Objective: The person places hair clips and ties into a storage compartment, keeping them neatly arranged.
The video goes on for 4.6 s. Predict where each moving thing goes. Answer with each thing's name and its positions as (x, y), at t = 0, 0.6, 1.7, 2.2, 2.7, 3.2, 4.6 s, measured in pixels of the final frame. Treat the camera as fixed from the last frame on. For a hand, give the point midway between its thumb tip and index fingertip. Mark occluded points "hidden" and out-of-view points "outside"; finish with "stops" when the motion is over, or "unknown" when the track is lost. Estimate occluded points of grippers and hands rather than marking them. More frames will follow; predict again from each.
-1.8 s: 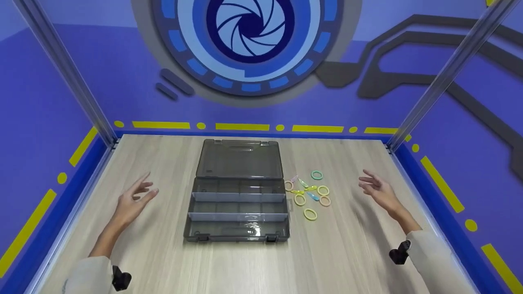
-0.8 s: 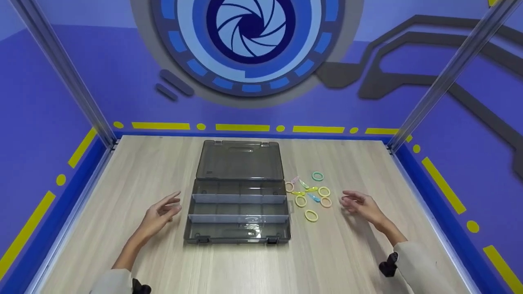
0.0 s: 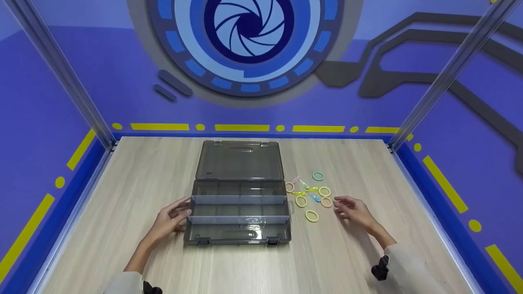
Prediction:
peach hair tie: (326, 203) (326, 203) (327, 204) (328, 203) (324, 197) (313, 191) (265, 189)
right hand: (338, 204) (333, 202) (332, 203) (333, 202) (330, 195) (319, 191) (272, 189)

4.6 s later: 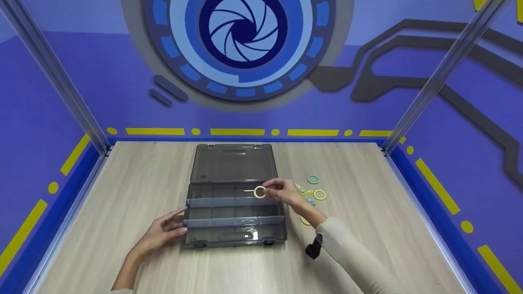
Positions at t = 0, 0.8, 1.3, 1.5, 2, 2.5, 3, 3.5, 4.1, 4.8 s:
peach hair tie: (260, 192) (235, 199) (222, 206) (219, 209) (207, 214) (202, 215) (199, 219) (195, 219) stops
right hand: (267, 192) (243, 200) (230, 206) (226, 210) (217, 214) (211, 215) (208, 217) (206, 217) (219, 213) (255, 206)

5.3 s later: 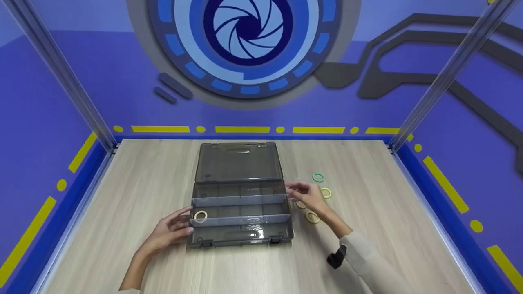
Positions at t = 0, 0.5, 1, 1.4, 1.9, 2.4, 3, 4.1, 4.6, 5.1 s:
yellow hair tie: (313, 217) (313, 217) (313, 217) (313, 217) (312, 217) (312, 219) (314, 211) (279, 201) (254, 201) (237, 204)
right hand: (290, 192) (314, 196) (334, 202) (328, 209) (317, 216) (316, 218) (318, 210) (285, 201) (261, 201) (245, 203)

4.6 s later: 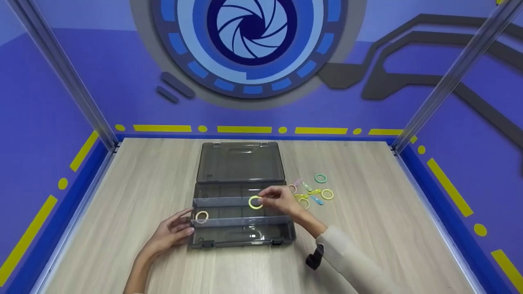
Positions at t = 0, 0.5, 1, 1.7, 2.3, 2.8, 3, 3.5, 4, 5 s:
yellow hair tie: (256, 203) (239, 205) (230, 210) (220, 214) (214, 217) stops
right hand: (263, 202) (247, 204) (237, 210) (229, 214) (224, 216) (221, 215) (222, 212) (241, 205) (270, 201) (307, 201)

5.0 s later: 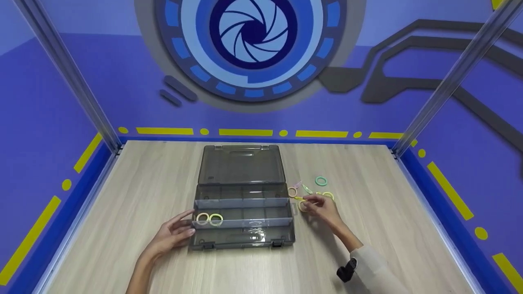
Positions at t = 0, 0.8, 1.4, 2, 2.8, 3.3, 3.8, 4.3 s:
yellow hair tie: (303, 207) (303, 206) (306, 208) (310, 204) (298, 198) (283, 199) (266, 203) (251, 205)
right hand: (307, 204) (311, 208) (311, 208) (316, 203) (305, 199) (290, 200) (273, 203) (258, 206)

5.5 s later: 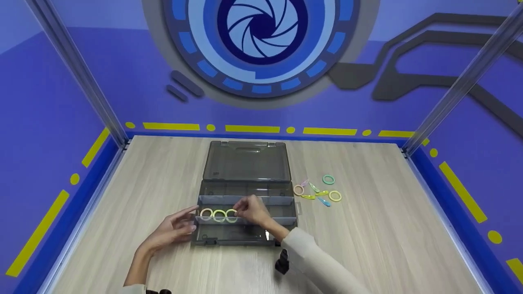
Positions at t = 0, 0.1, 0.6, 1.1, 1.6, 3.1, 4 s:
right hand: (240, 214) (239, 215) (239, 215) (242, 208) (263, 202) (338, 198) (341, 198)

